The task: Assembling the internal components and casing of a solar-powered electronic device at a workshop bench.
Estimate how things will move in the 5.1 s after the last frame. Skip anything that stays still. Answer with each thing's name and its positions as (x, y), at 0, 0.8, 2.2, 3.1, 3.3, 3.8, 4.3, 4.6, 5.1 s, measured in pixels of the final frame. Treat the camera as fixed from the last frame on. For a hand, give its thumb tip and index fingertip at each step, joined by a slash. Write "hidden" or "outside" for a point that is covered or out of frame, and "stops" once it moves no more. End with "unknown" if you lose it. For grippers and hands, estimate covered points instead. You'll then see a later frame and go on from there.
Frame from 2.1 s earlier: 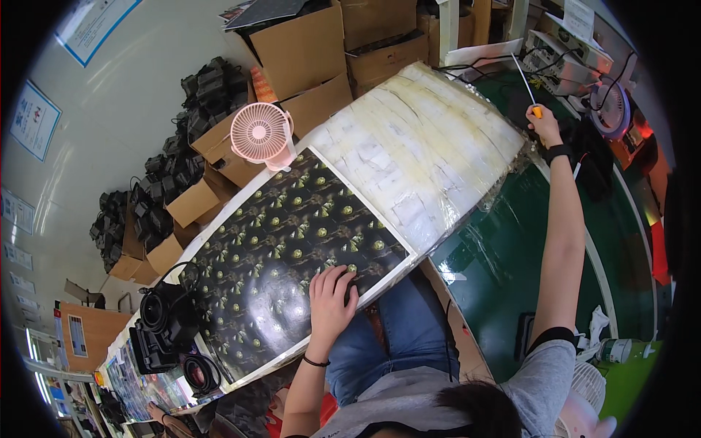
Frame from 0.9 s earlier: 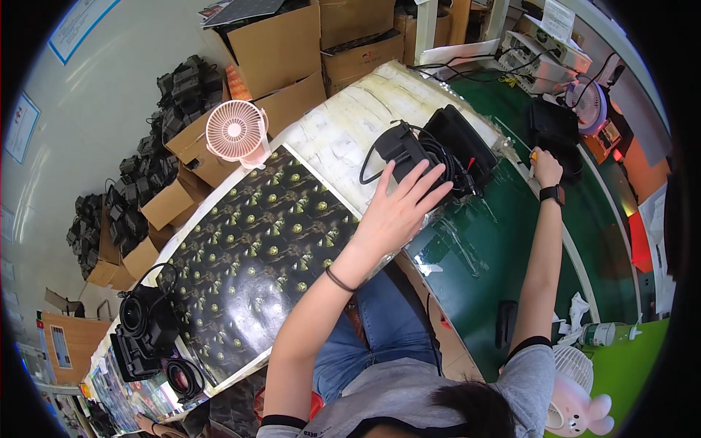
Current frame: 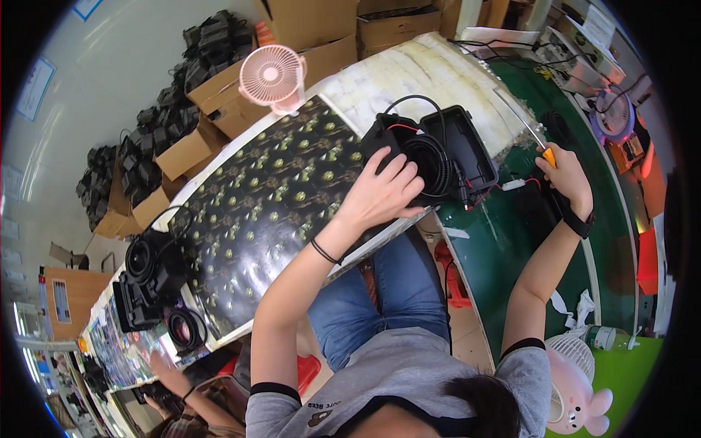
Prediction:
long screwdriver with orange handle: (541, 146) (406, 165) (403, 174) (414, 176) (413, 171) (398, 166) stops
black solar panel case with cable: (429, 159) (333, 219) (339, 227) (335, 232) (331, 228) (325, 223) (323, 227) (321, 227) (319, 230)
left hand: (417, 210)/(413, 182) (389, 281)/(374, 266) (316, 295)/(301, 278) (348, 301)/(321, 287) (349, 293)/(320, 270) (391, 277)/(390, 253) (382, 274)/(385, 260) (384, 272)/(378, 252) (385, 259)/(373, 249)
right hand: (538, 159)/(541, 151) (390, 181)/(395, 163) (377, 191)/(387, 164) (380, 205)/(389, 163) (375, 204)/(381, 154) (370, 194)/(376, 154) (369, 198)/(375, 154) (369, 199)/(377, 147) (372, 203)/(372, 157)

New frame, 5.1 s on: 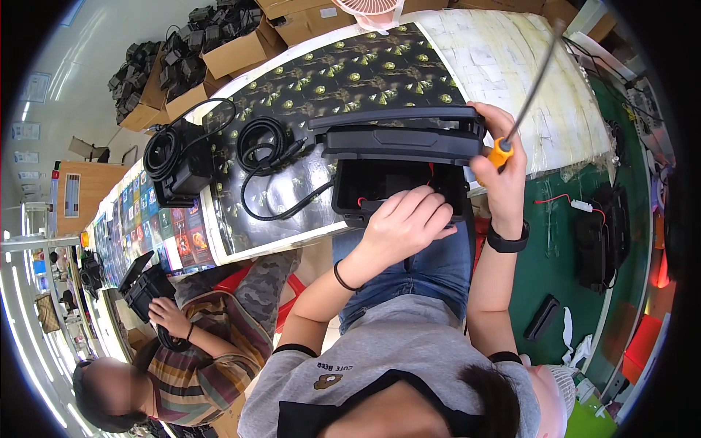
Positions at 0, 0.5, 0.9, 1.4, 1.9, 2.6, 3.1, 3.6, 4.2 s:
long screwdriver with orange handle: (510, 135) (509, 132) (502, 140) (508, 167) (508, 164) (507, 161) (491, 118) (477, 149) (484, 101)
black solar panel case with cable: (401, 164) (399, 166) (397, 161) (399, 163) (400, 164) (397, 165) (394, 154) (388, 152) (387, 152)
left hand: (447, 221)/(440, 205) (380, 221)/(374, 219) (377, 193)/(345, 168) (353, 186)/(337, 177) (346, 192)/(340, 190) (366, 185)/(343, 169) (354, 154)/(316, 110) (358, 165)/(306, 125) (361, 164)/(307, 125)
right hand: (470, 157)/(478, 106) (454, 155)/(469, 108) (448, 163)/(462, 119) (447, 180)/(463, 134) (449, 178)/(463, 133) (448, 175)/(462, 128) (441, 136)/(452, 98) (444, 170)/(454, 153) (446, 118)/(451, 112)

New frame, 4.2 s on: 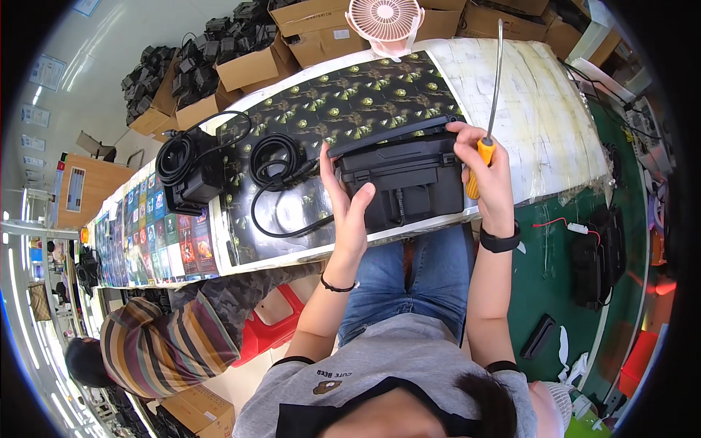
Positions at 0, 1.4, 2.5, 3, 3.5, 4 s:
long screwdriver with orange handle: (490, 130) (458, 144) (469, 182) (444, 211) (423, 205) (416, 205)
black solar panel case with cable: (398, 175) (373, 163) (375, 148) (373, 131) (365, 133) (364, 131)
left hand: (373, 185)/(323, 144) (346, 173)/(308, 139) (377, 165)/(376, 148) (374, 144)/(367, 111) (348, 125)/(334, 100) (349, 152)/(300, 120)
right hand: (454, 145)/(459, 139) (428, 161)/(442, 148) (465, 208)/(475, 172) (459, 246)/(457, 215) (440, 241)/(431, 210) (430, 238)/(424, 208)

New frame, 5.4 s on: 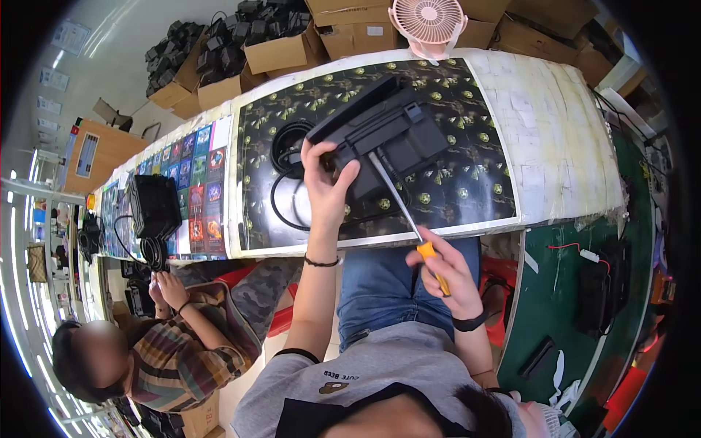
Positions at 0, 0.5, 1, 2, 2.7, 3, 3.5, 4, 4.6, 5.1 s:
long screwdriver with orange handle: (418, 234) (477, 135) (469, 115) (437, 133) (604, 265) (608, 247) (377, 192) (559, 158) (507, 156) (507, 157)
black solar panel case with cable: (380, 137) (369, 168) (379, 183) (367, 196) (226, 180) stops
black solar panel case with cable: (602, 287) (602, 287) (602, 287) (602, 287) (612, 285) (607, 229) (442, 160) (434, 166) (430, 174) (428, 172)
left hand: (357, 166)/(334, 147) (334, 205)/(305, 176) (344, 222)/(317, 180) (332, 218)/(305, 189) (200, 194)/(183, 195) (237, 210)/(223, 205) (360, 208)/(352, 189) (373, 237)/(372, 201) (386, 207)/(390, 192) (412, 202)/(409, 190)
right hand: (429, 261)/(420, 229) (459, 155)/(472, 132) (443, 146)/(461, 116) (424, 157)/(441, 139) (593, 273)/(606, 274) (580, 241)/(598, 244) (399, 223)/(404, 199) (527, 163)/(527, 156) (480, 175)/(488, 163) (479, 179)/(485, 163)

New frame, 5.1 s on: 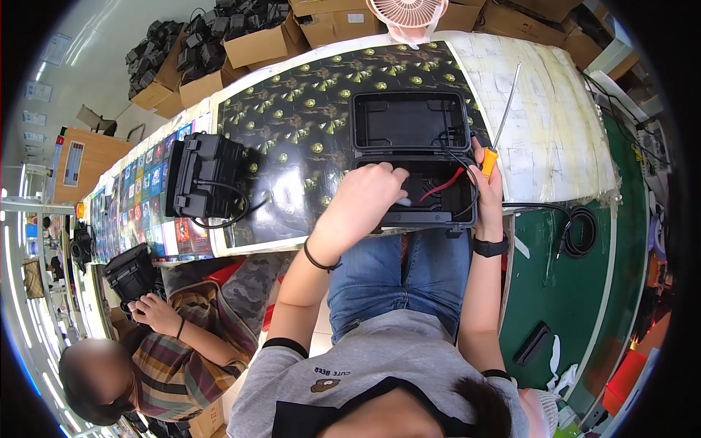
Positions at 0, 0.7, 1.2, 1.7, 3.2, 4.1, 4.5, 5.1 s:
long screwdriver with orange handle: (495, 142) (497, 147) (502, 149) (512, 144) (509, 107) (503, 112) (494, 128) (504, 189)
black solar panel case with cable: (413, 160) (410, 163) (411, 166) (414, 153) (398, 148) (405, 140) (404, 140) (404, 149)
left hand: (397, 190)/(393, 179) (442, 242)/(473, 212) (440, 235)/(449, 221) (439, 239)/(443, 218) (366, 205)/(342, 197) (371, 193)/(354, 182) (376, 198)/(352, 173) (377, 209)/(353, 177)
right hand: (466, 165)/(472, 148) (466, 171)/(477, 155) (468, 179)/(481, 158) (467, 175)/(488, 151) (464, 146)/(487, 117) (463, 151)/(489, 129) (462, 159)/(481, 140) (478, 195)/(481, 193)

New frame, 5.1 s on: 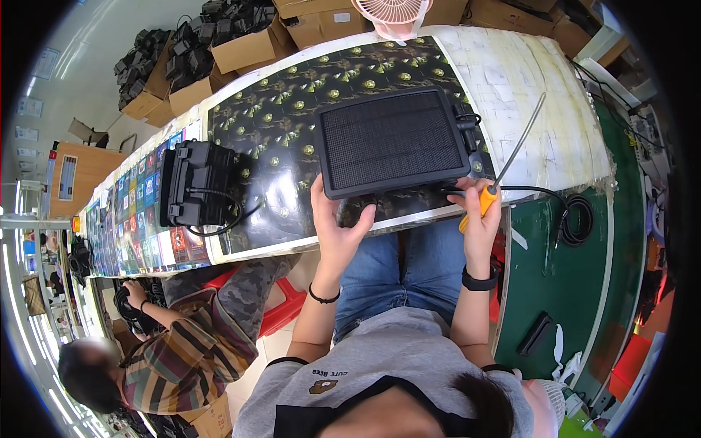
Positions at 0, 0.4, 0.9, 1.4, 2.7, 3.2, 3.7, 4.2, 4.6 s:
long screwdriver with orange handle: (497, 181) (503, 187) (519, 193) (484, 171) (453, 70) (426, 78) (421, 79) (441, 77) (476, 176)
black solar panel case with cable: (394, 146) (395, 147) (391, 147) (392, 147) (387, 110) (368, 126) (371, 134) (379, 128) (373, 122)
left hand: (370, 207)/(344, 177) (368, 208)/(341, 175) (366, 208)/(339, 177) (371, 209)/(319, 148) (351, 114)/(338, 91) (319, 117)/(315, 130) (392, 114)/(405, 82) (388, 117)/(396, 88) (372, 124)/(392, 78)
right hand: (471, 188)/(474, 186) (452, 201)/(478, 194) (468, 200)/(493, 206) (445, 200)/(471, 155) (424, 101)/(443, 90) (400, 98)/(423, 104) (397, 101)/(420, 106) (421, 92)/(437, 96) (472, 199)/(481, 180)

